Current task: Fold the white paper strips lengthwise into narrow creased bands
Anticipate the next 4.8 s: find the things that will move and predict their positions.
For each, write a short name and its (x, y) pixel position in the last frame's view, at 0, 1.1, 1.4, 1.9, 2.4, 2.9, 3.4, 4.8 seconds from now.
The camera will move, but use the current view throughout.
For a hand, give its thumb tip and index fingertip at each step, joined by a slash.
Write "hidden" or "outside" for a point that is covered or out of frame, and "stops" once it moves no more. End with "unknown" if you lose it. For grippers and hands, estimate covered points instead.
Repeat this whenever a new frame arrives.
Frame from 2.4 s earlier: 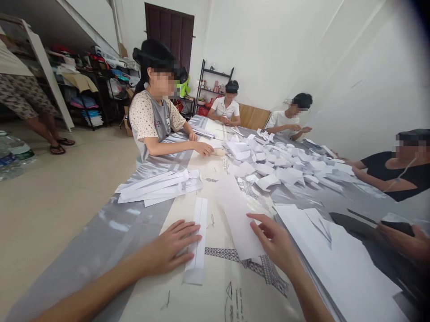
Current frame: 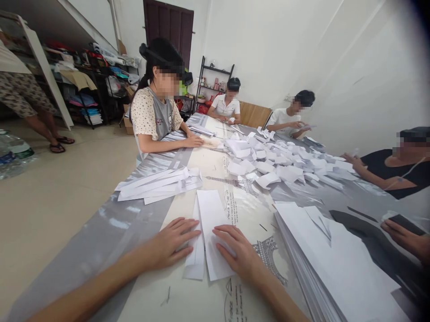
white paper strip: (216, 234) (218, 239) (224, 241) (225, 240) (220, 239) (219, 240) (221, 255) (220, 255)
left hand: (192, 249)/(204, 234) (192, 247)/(202, 234) (193, 241)/(201, 231) (212, 244)/(219, 230) (211, 240)/(217, 232) (210, 238)/(218, 221) (211, 235)/(215, 228) (210, 237)/(217, 220)
right hand: (222, 244)/(211, 233) (215, 253)/(207, 236) (225, 237)/(222, 224) (229, 231)/(225, 221) (219, 243)/(212, 222) (217, 244)/(212, 223) (220, 245)/(212, 245) (220, 244)/(212, 231)

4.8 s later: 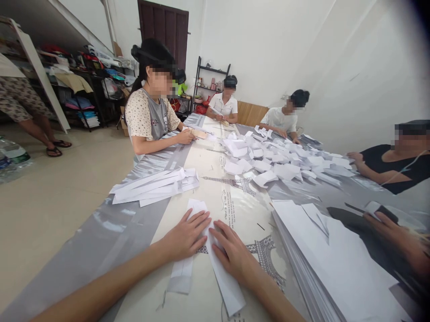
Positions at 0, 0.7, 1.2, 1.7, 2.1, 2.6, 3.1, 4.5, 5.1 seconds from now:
white paper strip: (217, 256) (217, 256) (225, 249) stops
right hand: (217, 245)/(208, 232) (217, 245)/(208, 232) (226, 240)/(216, 235) (228, 239)/(216, 233) stops

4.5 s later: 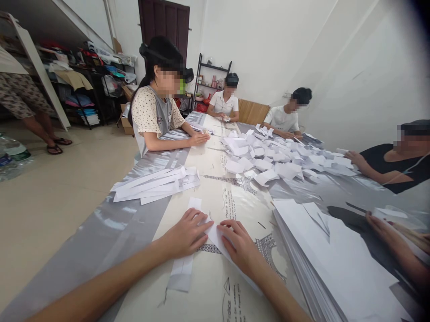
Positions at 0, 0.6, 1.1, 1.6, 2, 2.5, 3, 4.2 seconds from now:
white paper strip: (226, 247) (225, 247) (225, 248) (226, 248) (226, 250) (227, 254) (217, 232) (212, 222)
left hand: (207, 237)/(215, 225) (207, 236)/(215, 225) (207, 236)/(215, 226) (206, 235)/(215, 226) (206, 235)/(214, 227) (206, 227)/(205, 231) (192, 203)/(188, 207) (187, 208)/(191, 209)
right hand: (228, 237)/(217, 232) (227, 236)/(219, 230) (227, 236)/(218, 231) (226, 235)/(221, 232) (227, 235)/(230, 243) (225, 240)/(231, 249) (235, 232)/(243, 243) (223, 240)/(223, 231)

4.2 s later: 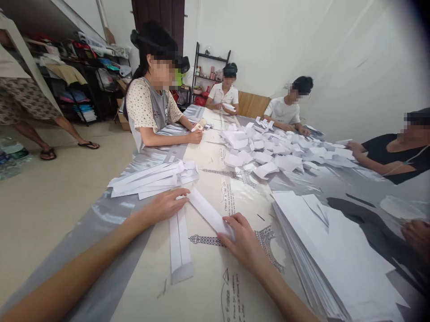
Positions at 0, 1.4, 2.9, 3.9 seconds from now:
white paper strip: (211, 216) (216, 236) (217, 240) (217, 240)
left hand: (185, 202)/(190, 203) (209, 232)/(206, 213) (209, 232)/(207, 208) (202, 222)/(202, 202)
right hand: (222, 233)/(222, 224) (221, 233)/(215, 222) (220, 234)/(216, 228) (212, 239)/(203, 227)

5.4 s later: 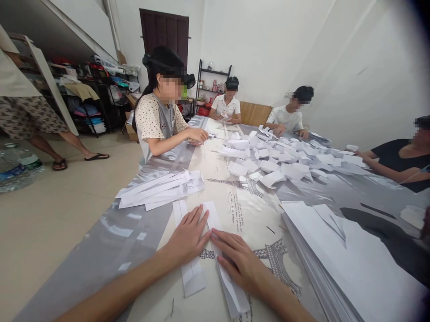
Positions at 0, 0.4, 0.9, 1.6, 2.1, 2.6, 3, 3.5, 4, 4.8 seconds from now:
white paper strip: (223, 253) (223, 252) (219, 247) (218, 243) (215, 241) (216, 241) (218, 249) (221, 254) stops
left hand: (210, 232)/(210, 213) (209, 231)/(208, 209) (209, 230)/(207, 210) (207, 215)/(208, 209) (207, 215)/(208, 208) (206, 218)/(207, 207) (207, 217)/(208, 209) (211, 223)/(212, 214) (210, 222)/(213, 211) (212, 228)/(214, 220)
right hand: (222, 257)/(210, 236) (220, 260)/(210, 239) (218, 262)/(209, 235) (218, 266)/(207, 241) (220, 254)/(211, 235) (217, 261)/(210, 236) (219, 260)/(209, 238) (217, 260)/(208, 237) (217, 259)/(208, 237) (221, 261)/(213, 252)

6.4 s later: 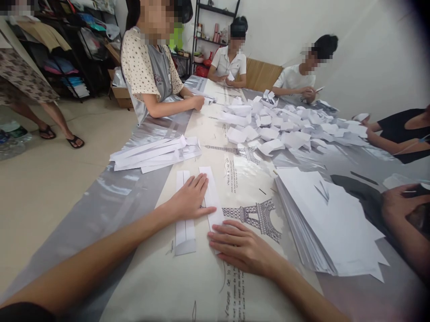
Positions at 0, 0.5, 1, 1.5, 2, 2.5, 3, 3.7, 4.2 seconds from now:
white paper strip: (213, 207) (214, 207) (214, 209) (214, 208) (215, 207) (217, 208) (218, 210) (240, 180) (217, 190)
left hand: (216, 209)/(211, 181) (218, 219)/(211, 179) (218, 216)/(211, 179) (218, 216)/(211, 179) (211, 189)/(210, 172) (207, 181)/(208, 171) (203, 181)/(199, 174) (201, 179)/(206, 165) (205, 186)/(211, 185)
right hand: (221, 254)/(207, 246) (231, 260)/(211, 245) (217, 282)/(214, 261) (219, 238)/(212, 227) (229, 253)/(214, 233) (220, 213)/(222, 214) (222, 211)/(228, 215) (249, 189)/(248, 191) (227, 203)/(221, 205)

